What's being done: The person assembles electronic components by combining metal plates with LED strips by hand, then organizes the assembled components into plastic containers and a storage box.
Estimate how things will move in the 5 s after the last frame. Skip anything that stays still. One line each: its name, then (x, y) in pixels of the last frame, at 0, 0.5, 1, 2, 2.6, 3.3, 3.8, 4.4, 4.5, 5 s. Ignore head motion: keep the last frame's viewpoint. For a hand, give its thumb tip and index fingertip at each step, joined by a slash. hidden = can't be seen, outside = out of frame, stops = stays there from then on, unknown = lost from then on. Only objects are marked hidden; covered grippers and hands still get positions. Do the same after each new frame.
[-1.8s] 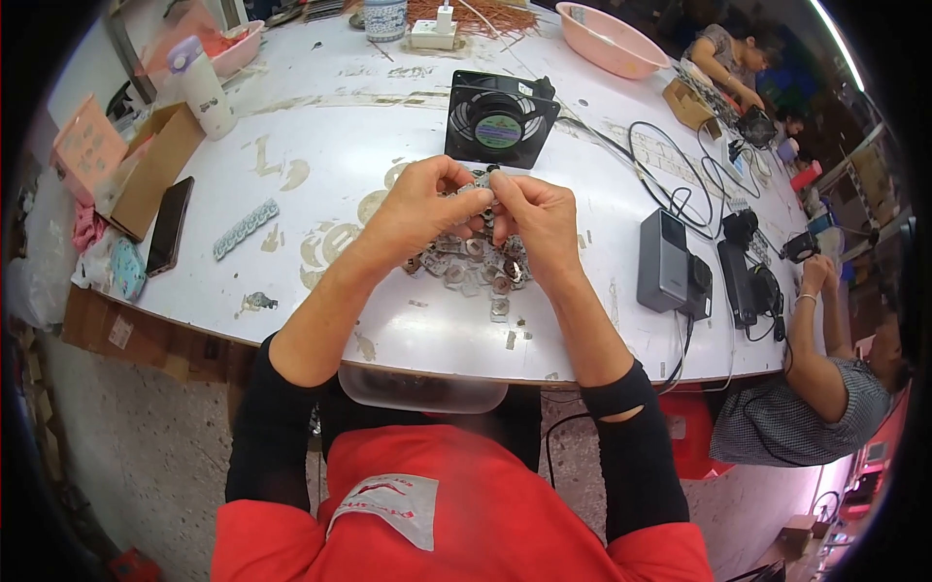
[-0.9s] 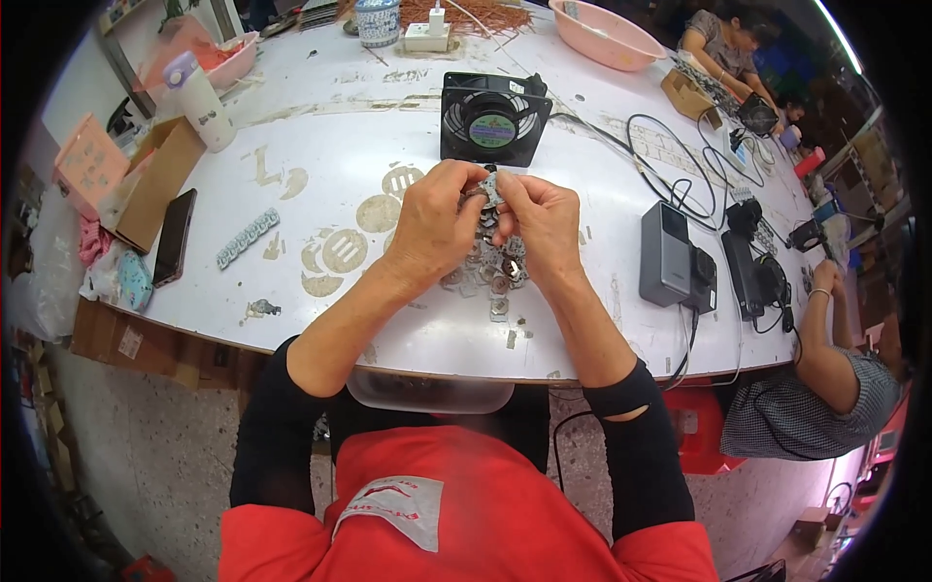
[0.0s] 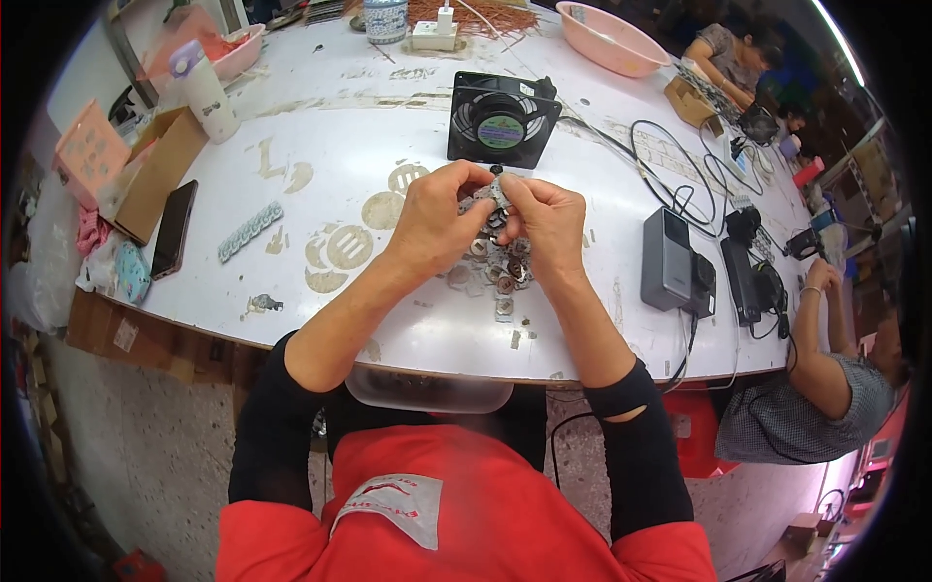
pale blue LED circuit board strip: (250, 231) (250, 231) (250, 231) (250, 231) (250, 231) (250, 231) (250, 231) (250, 231) (250, 231) (351, 185)
short LED circuit board strip: (475, 198) (476, 187) (479, 194) (475, 191) (472, 186) (485, 190) (499, 196) (499, 186) hidden hidden
left hand: (485, 200)/(486, 182) (493, 196)/(486, 177) (485, 193)/(485, 179) (482, 192)/(487, 174) (481, 190)/(476, 177) (490, 192)/(488, 180) (491, 192)/(495, 180) (489, 187)/(481, 172) (435, 177)/(424, 157) (364, 192)/(346, 170)
right hand: (507, 177)/(502, 202) (505, 179)/(501, 205) (504, 178)/(496, 201) (511, 176)/(499, 198) (515, 171)/(503, 181) (501, 180)/(492, 207) (510, 179)/(501, 201) (528, 166)/(512, 183) (530, 167)/(515, 181) (497, 185)/(486, 200)

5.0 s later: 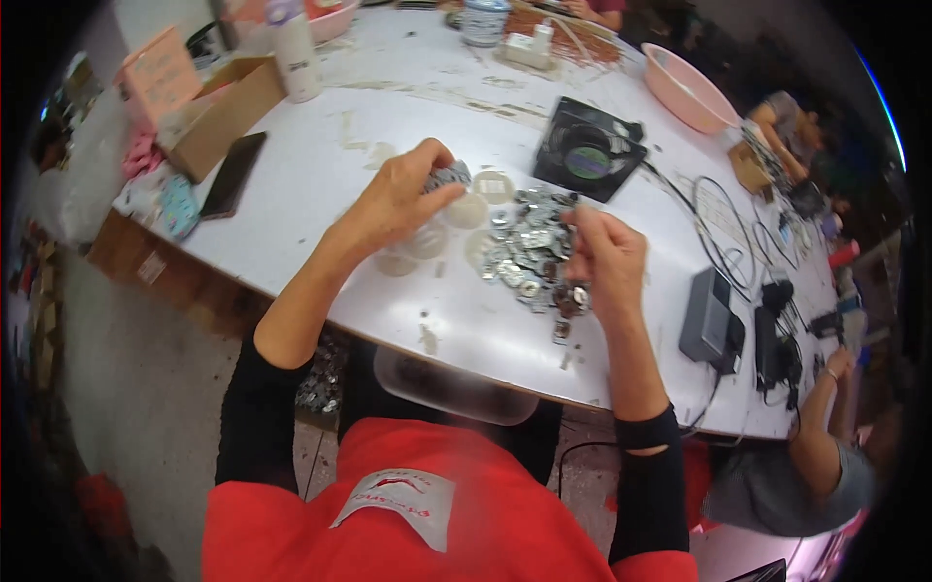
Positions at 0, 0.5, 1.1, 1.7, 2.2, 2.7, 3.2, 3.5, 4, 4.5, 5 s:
pale blue LED circuit board strip: (441, 178) (579, 217) (571, 221) (568, 220) (558, 221) (560, 217) (557, 217) (567, 214) (565, 215) (565, 205) (559, 216)
left hand: (450, 188)/(436, 162) (575, 230)/(572, 200) (570, 230)/(572, 212) (574, 225)/(579, 210) (562, 222)/(573, 200) (562, 218)/(577, 199) (558, 221)/(567, 195) (569, 222)/(564, 205) (567, 224)/(557, 217) (568, 214)/(565, 204) (567, 222)/(569, 201)
right hand: (580, 213)/(566, 223) (597, 206)/(582, 230) (594, 206)/(583, 229) (612, 198)/(597, 217) (592, 203)/(582, 229) (596, 204)/(581, 225) (595, 202)/(580, 221) (594, 208)/(584, 236) (583, 208)/(573, 229) (607, 200)/(596, 221) (591, 204)/(580, 232)

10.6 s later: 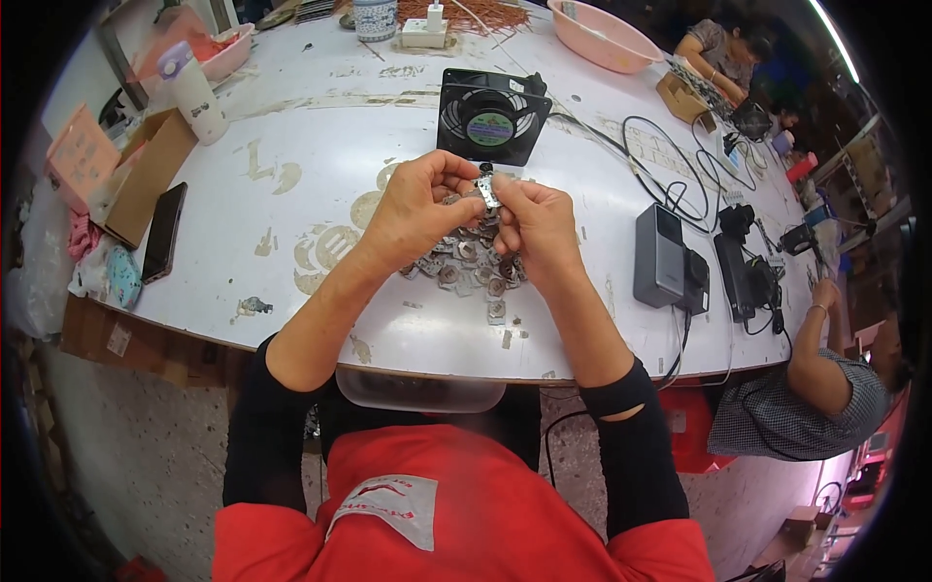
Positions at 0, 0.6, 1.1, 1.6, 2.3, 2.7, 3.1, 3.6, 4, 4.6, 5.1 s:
pale blue LED circuit board strip: (457, 195) (457, 195) (474, 191) (473, 194) (467, 196) (463, 197) (464, 196) (473, 187) (476, 195) (467, 194) (477, 190)

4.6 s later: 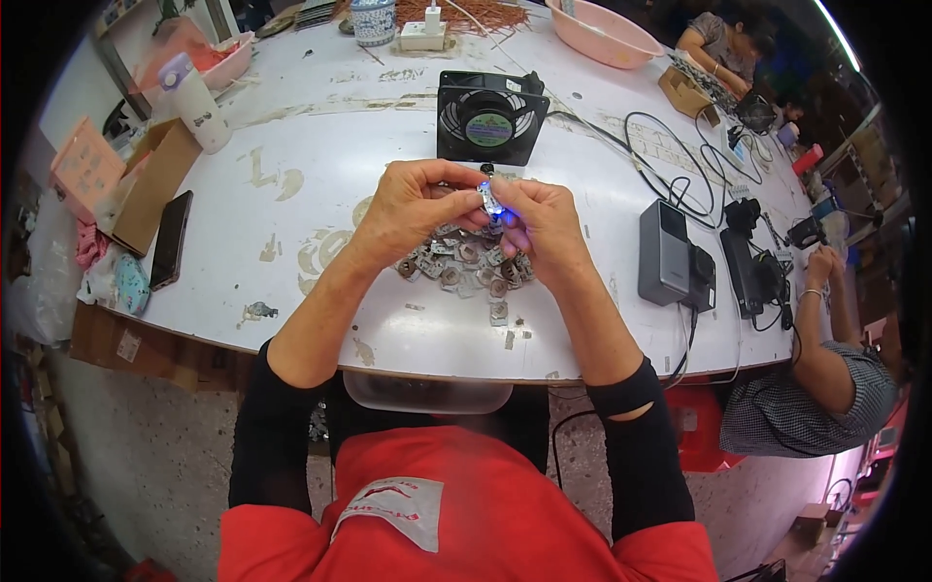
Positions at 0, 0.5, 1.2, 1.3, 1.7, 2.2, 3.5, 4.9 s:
translucent white plastic tub: (427, 391) (427, 391) (427, 391) (427, 391) (427, 391) (427, 391) (428, 370) (437, 426)
pile of small metal components: (466, 259) (466, 259) (466, 259) (466, 259) (466, 259) (466, 259) (466, 259) (472, 233)
left hand: (476, 195)/(482, 182) (477, 199)/(473, 187) (351, 198)/(354, 190) (386, 202)/(393, 194) (426, 201)/(427, 182) (191, 205)/(191, 203) (407, 416)/(400, 412) (443, 166)/(441, 159)
right hand: (497, 177)/(495, 209) (489, 177)/(492, 214) (508, 161)/(495, 186) (514, 167)/(502, 187) (444, 183)/(439, 210) (453, 199)/(443, 203) (489, 413)/(500, 408) (510, 184)/(521, 182)

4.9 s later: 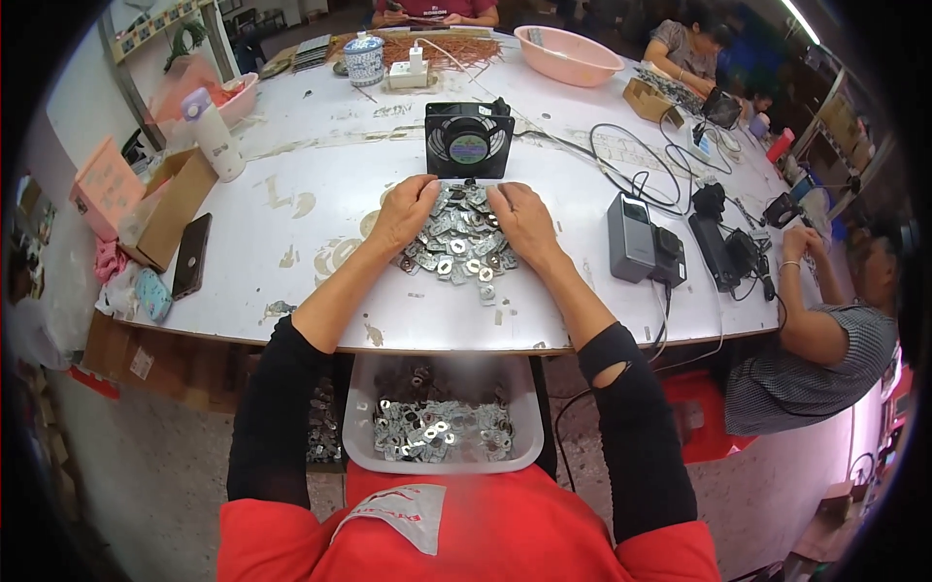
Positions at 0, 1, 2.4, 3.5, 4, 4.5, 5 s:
translucent white plastic tub: (443, 412) (443, 412) (443, 403) (283, 466) (288, 463) (273, 456) (267, 458)
pile of small metal components: (462, 236) (447, 275) (443, 422) (279, 474) (277, 448) (298, 432) (298, 432)
left hand: (433, 182)/(432, 178) (446, 216)/(453, 206) (375, 399)/(367, 394) (240, 508)/(240, 490) (241, 459)/(241, 457) (251, 426)/(247, 421) (236, 431)/(235, 430)
right hand: (491, 193)/(501, 193) (453, 227)/(462, 212) (523, 404)/(524, 399) (365, 417)/(369, 405) (411, 416)/(413, 416) stops

